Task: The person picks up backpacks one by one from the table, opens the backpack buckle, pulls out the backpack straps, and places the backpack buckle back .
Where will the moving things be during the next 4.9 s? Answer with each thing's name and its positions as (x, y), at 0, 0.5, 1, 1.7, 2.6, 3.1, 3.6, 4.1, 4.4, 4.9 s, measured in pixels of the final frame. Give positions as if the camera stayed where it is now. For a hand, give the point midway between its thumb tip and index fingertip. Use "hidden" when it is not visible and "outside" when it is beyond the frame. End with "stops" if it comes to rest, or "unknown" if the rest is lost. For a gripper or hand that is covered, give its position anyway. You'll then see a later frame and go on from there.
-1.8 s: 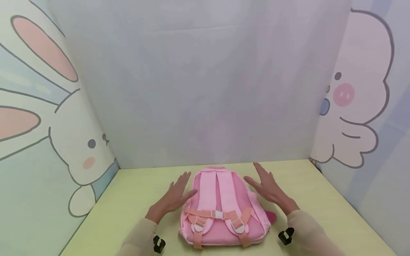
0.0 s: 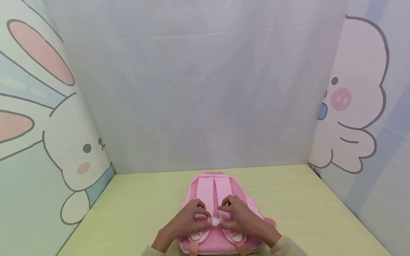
right hand: (218, 221) (217, 225) (217, 228) (218, 227) (219, 228) (221, 227) (225, 223) (223, 228) (220, 228) (212, 226)

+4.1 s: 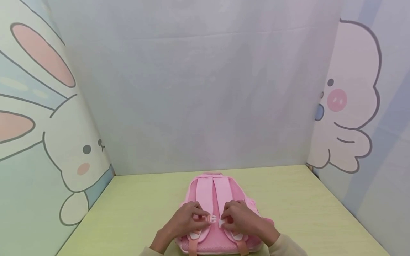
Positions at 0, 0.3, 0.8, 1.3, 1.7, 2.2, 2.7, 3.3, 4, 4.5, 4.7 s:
left hand: (211, 226) (211, 225) (211, 226) (204, 224) (201, 226) (204, 225) (204, 221) (205, 219) (202, 222) (204, 218) (205, 216)
right hand: (222, 228) (219, 228) (211, 226) (212, 223) (211, 223) (209, 222) (208, 221) stops

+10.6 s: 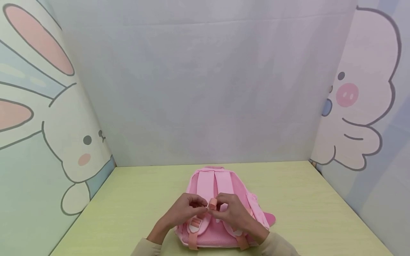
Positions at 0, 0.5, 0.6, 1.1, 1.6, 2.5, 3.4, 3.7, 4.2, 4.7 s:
right hand: (209, 214) (209, 214) (209, 213) (208, 213) (209, 215) (211, 220) (212, 217) (211, 218) (212, 219) (214, 220)

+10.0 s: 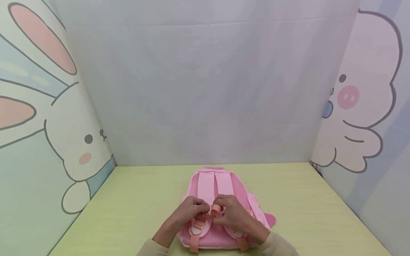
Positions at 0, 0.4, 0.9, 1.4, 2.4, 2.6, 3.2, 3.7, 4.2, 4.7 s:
white pronged buckle piece: (210, 210) (211, 210) (211, 209) (211, 208) (210, 205) (211, 204) (213, 195) (214, 197) (217, 213) (211, 253)
left hand: (210, 213) (211, 214) (210, 211) (210, 210) (211, 209) (211, 208) (211, 199) (212, 201) (216, 216) (214, 251)
right hand: (212, 219) (213, 218) (213, 216) (213, 216) (215, 210) (215, 211) (231, 206) (229, 210) (228, 212) (228, 214)

